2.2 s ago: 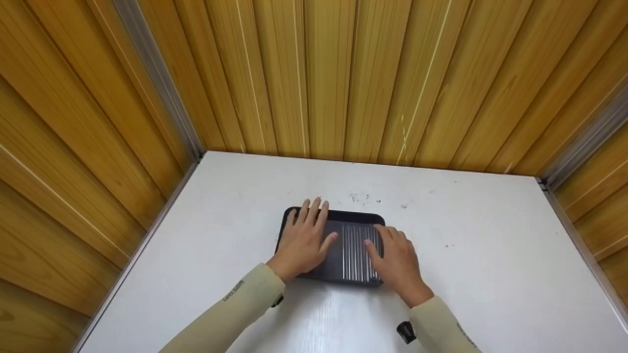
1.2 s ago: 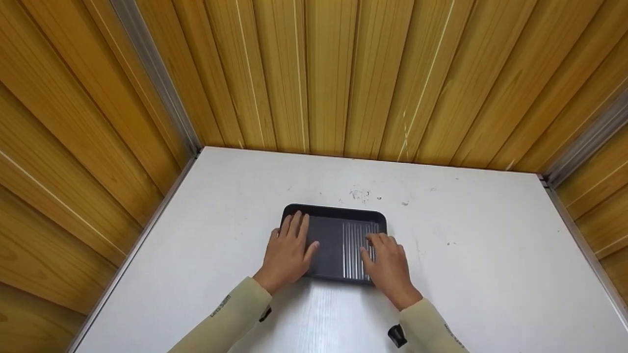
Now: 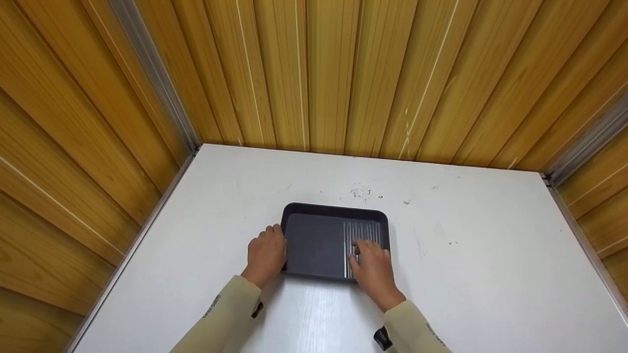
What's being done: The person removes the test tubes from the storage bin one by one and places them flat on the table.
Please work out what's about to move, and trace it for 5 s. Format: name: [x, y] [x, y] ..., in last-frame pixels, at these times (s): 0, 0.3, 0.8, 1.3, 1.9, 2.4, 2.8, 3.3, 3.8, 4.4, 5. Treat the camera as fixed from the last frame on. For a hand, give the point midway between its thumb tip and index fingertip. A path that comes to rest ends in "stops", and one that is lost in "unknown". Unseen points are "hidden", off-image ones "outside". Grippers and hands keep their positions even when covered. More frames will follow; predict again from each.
clear glass test tube: [345, 249] [345, 249] [345, 249] [345, 249] [340, 247] [337, 248] [341, 247] [348, 243] [352, 241] [361, 240] [373, 241]
right hand: [356, 253] [354, 253] [352, 251] [348, 251] [343, 248] [342, 247] [346, 244] [352, 239] [358, 238] [366, 237] [377, 236]

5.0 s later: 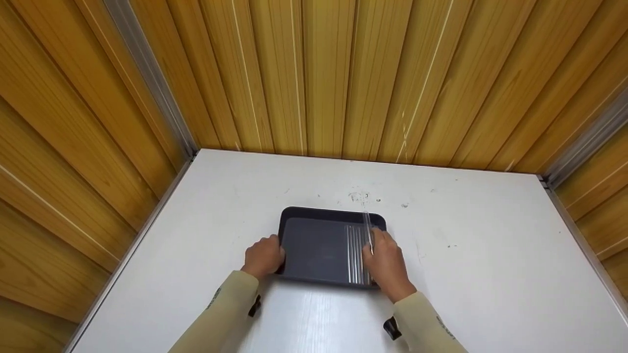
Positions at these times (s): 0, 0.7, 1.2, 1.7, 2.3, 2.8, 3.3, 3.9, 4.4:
clear glass test tube: [371, 244] [381, 245] [387, 246] [392, 247] stops
right hand: [375, 239] [386, 240] [391, 241] [396, 243] [399, 245] [400, 248] stops

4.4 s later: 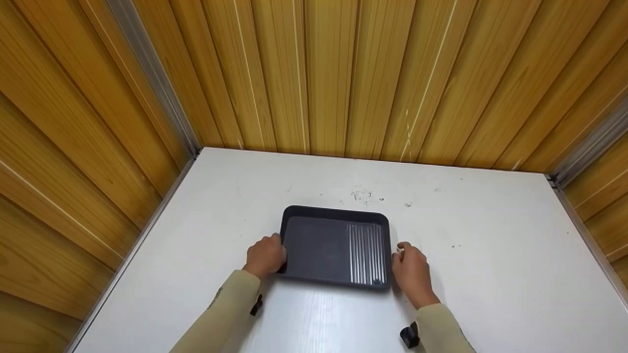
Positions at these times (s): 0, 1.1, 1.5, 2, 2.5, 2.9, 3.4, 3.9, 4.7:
right hand: [401, 252] [402, 246] [398, 247] [396, 245] [391, 246] [386, 247] [380, 249] [375, 251] [368, 254]

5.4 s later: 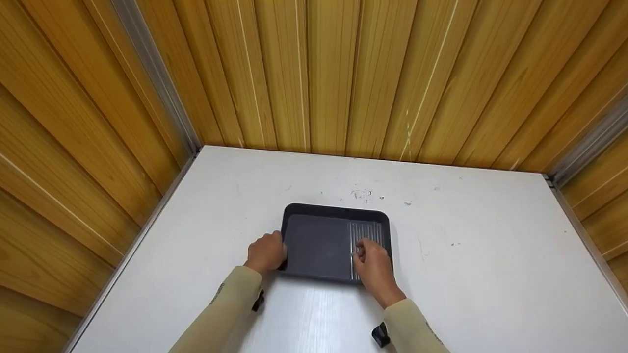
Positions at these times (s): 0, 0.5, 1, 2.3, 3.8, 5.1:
clear glass test tube: [351, 251] [351, 251] [352, 250] [344, 248] [357, 240] [376, 236]
right hand: [360, 253] [356, 253] [353, 254] [350, 252] [363, 246] [382, 240]

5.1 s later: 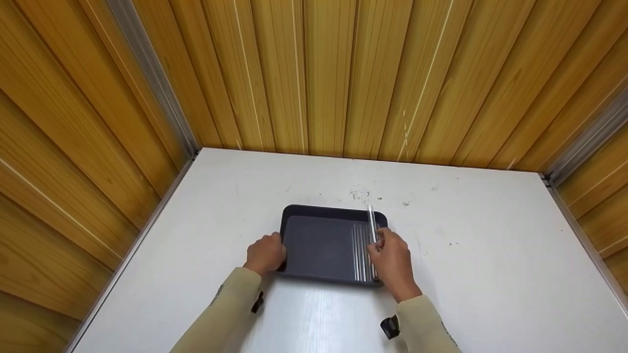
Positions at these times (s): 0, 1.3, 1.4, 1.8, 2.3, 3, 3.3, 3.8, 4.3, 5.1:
clear glass test tube: [375, 236] [392, 238] [394, 238] [395, 241] [395, 244] stops
right hand: [381, 240] [398, 242] [399, 242] [402, 243] [401, 246] [400, 249] [400, 250] [401, 248] [400, 242] [393, 238]

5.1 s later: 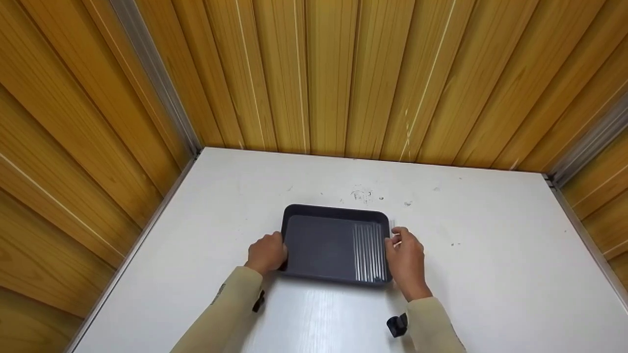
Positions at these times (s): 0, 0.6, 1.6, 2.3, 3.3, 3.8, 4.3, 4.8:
right hand: [394, 237] [388, 237] [374, 243] [367, 249] [361, 251] stops

